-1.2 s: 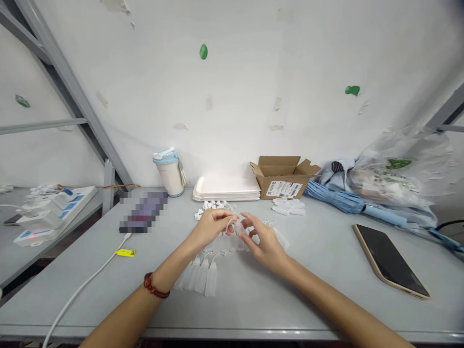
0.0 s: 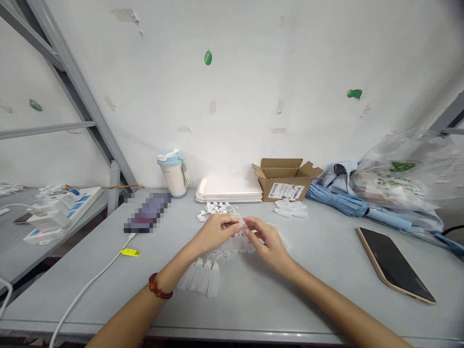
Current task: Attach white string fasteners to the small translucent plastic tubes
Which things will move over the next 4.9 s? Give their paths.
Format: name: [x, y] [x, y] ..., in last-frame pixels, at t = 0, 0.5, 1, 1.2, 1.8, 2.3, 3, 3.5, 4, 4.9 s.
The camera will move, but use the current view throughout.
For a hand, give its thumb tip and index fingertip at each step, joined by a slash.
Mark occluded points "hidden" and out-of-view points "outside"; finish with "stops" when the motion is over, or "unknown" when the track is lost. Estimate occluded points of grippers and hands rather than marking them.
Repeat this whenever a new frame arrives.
small translucent plastic tube: [243, 226] [247, 225] [246, 227] [245, 230] [229, 269] [224, 280] stops
white string fastener cap: [239, 222] [244, 214] [245, 218] [244, 221] [231, 256] [226, 266] stops
left hand: [242, 224]/[245, 233] [245, 228]/[247, 214] [248, 239]/[248, 215] [246, 243]/[247, 222] [226, 283]/[235, 261] [218, 299]/[230, 276] [214, 312]/[230, 269] [212, 306]/[226, 267] [215, 308]/[226, 266] [232, 216]/[241, 219]
right hand: [247, 230]/[241, 221] [251, 222]/[243, 216] [250, 225]/[242, 220] [243, 231]/[239, 227] [236, 262]/[235, 268] [233, 278]/[230, 278] [231, 286]/[230, 281] [226, 320]/[241, 288] [224, 305]/[240, 290] [284, 208]/[282, 211]

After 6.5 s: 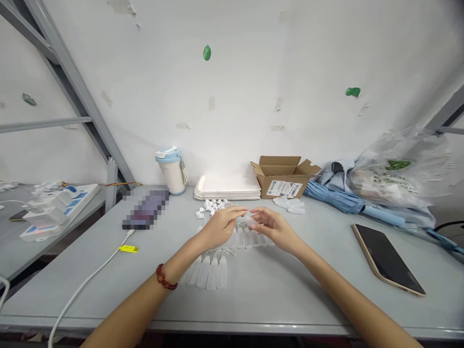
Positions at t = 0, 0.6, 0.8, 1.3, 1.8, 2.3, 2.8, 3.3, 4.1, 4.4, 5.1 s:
small translucent plastic tube: [248, 217] [250, 217] [249, 217] [248, 221] [246, 222] [250, 223] [246, 242] [231, 278] stops
white string fastener cap: [242, 216] [245, 217] [244, 216] [243, 218] [242, 217] [248, 215] [246, 231] [233, 264] [233, 259] stops
left hand: [236, 217]/[252, 212] [242, 225]/[254, 218] [241, 222]/[252, 222] [246, 217]/[246, 220] [247, 220]/[249, 224] [246, 224]/[249, 216] [248, 250]/[250, 239] [231, 297]/[238, 273] [233, 281]/[239, 265] [232, 212]/[237, 215] [237, 214]/[234, 225]
right hand: [252, 225]/[249, 214] [253, 220]/[248, 212] [254, 220]/[249, 213] [254, 225]/[245, 217] [249, 227]/[243, 217] [250, 222]/[249, 218] [243, 234]/[247, 234] [244, 272]/[242, 274] [242, 268]/[244, 275] [257, 223]/[260, 233] [286, 208]/[280, 205]

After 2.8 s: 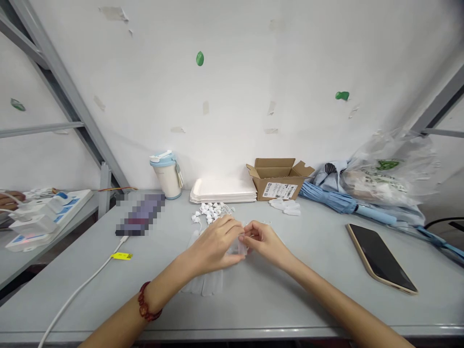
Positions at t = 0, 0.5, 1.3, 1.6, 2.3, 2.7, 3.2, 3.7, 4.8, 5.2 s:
small translucent plastic tube: [242, 246] [228, 283] stops
white string fastener cap: [242, 235] [229, 269] [229, 263] stops
small translucent plastic tube: hidden hidden hidden hidden [274, 203] [275, 203] [275, 204] [274, 205] [248, 219] [250, 217]
white string fastener cap: hidden hidden hidden hidden hidden hidden [220, 208] [224, 209] [240, 215] [243, 217]
left hand: [244, 254]/[246, 242] [227, 304]/[234, 278] [229, 287]/[235, 270] [228, 216]/[233, 219] [233, 218]/[230, 228] [233, 221]/[232, 227] [221, 212]/[229, 201] [220, 216]/[228, 202] [233, 226]/[249, 210] [237, 225]/[251, 212]
right hand: [239, 238]/[243, 238] [240, 276]/[238, 279] [238, 273]/[240, 280] [253, 226]/[256, 236] [282, 210]/[276, 207] [282, 211]/[276, 207] [284, 211]/[276, 204] [282, 211]/[276, 207] [249, 222]/[247, 213] [251, 220]/[245, 210]

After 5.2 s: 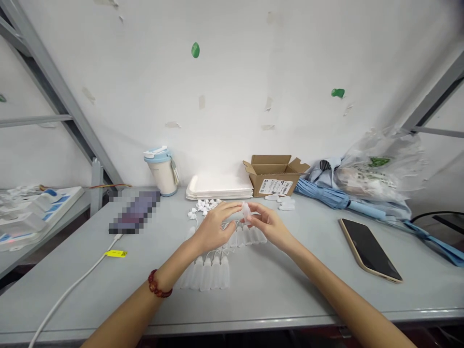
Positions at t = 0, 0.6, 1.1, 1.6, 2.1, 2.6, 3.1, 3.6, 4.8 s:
small translucent plastic tube: [246, 213] [246, 216] [247, 215] [246, 218] [247, 220] [245, 223] [244, 224] [246, 220] [233, 270]
white string fastener cap: [239, 213] [241, 213] [242, 212] [242, 214] [243, 212] [242, 215] [240, 218] [245, 214] [234, 255]
left hand: [233, 220]/[248, 207] [236, 222]/[250, 215] [235, 220]/[248, 212] [237, 222]/[250, 209] [238, 219]/[247, 218] [242, 215]/[243, 220] [242, 218]/[246, 223] [241, 221]/[243, 213] [233, 285]/[239, 265]
right hand: [247, 216]/[241, 206] [245, 223]/[240, 206] [246, 221]/[245, 208] [244, 224]/[242, 207] [242, 225]/[244, 213] [239, 228]/[244, 218] [239, 231]/[241, 216] [243, 220]/[245, 214] [242, 264]/[241, 270]

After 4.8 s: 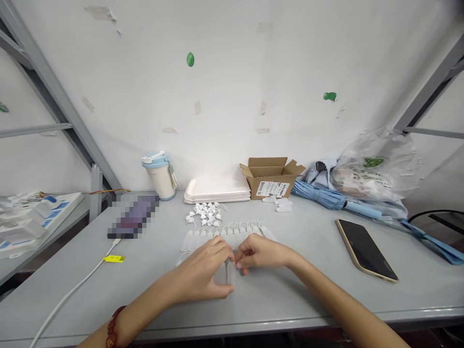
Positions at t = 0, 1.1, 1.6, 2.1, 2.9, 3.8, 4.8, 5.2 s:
small translucent plastic tube: hidden hidden [271, 199] [269, 201] [264, 205] [236, 223] [234, 230] [235, 230]
white string fastener cap: hidden hidden hidden [212, 204] [217, 210] [230, 222] [230, 226] [232, 225]
left hand: [229, 288]/[236, 268] [215, 214]/[218, 215] [206, 213]/[219, 214] [203, 209]/[217, 204] [215, 213]/[221, 214] [226, 221]/[230, 224] [231, 229]/[235, 228] [227, 220]/[230, 211]
right hand: [238, 267]/[238, 273] [246, 226]/[248, 234] [279, 202]/[274, 198] [275, 205]/[268, 198] [265, 208]/[261, 204] [241, 226]/[235, 217] [237, 234]/[227, 224] [237, 232]/[230, 224]

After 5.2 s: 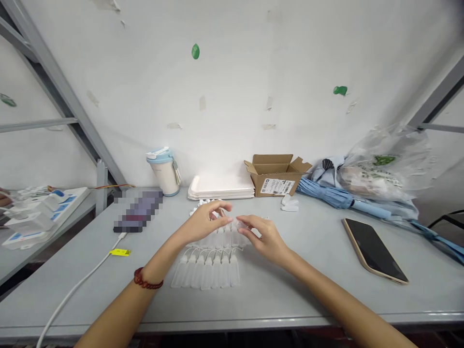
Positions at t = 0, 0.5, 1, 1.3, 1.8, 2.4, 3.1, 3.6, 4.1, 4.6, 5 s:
small translucent plastic tube: [240, 227] [243, 221] [240, 230] [242, 241] [247, 265] [244, 274] stops
white string fastener cap: [236, 222] [242, 215] [240, 222] [240, 229] [246, 249] [244, 258] stops
small translucent plastic tube: hidden hidden hidden hidden hidden hidden [289, 207] [289, 207] [286, 209] [279, 207] [256, 211]
white string fastener cap: hidden hidden hidden hidden hidden hidden hidden hidden hidden [220, 205] [230, 205]
left hand: [232, 217]/[234, 208] [237, 225]/[239, 218] [244, 246]/[242, 225] [242, 252]/[241, 233] [249, 284]/[240, 261] [248, 296]/[242, 271] [251, 289]/[244, 261] [210, 214]/[222, 209] [207, 218]/[224, 213] [205, 220]/[226, 211] [212, 213]/[230, 202]
right hand: [241, 229]/[235, 221] [242, 223]/[244, 219] [237, 227]/[245, 225] [240, 233]/[246, 229] [245, 252]/[252, 250] [252, 274]/[256, 275] [256, 273]/[255, 272] [298, 207]/[290, 205] [291, 212]/[288, 210] [278, 210]/[278, 210] [255, 215]/[252, 211]

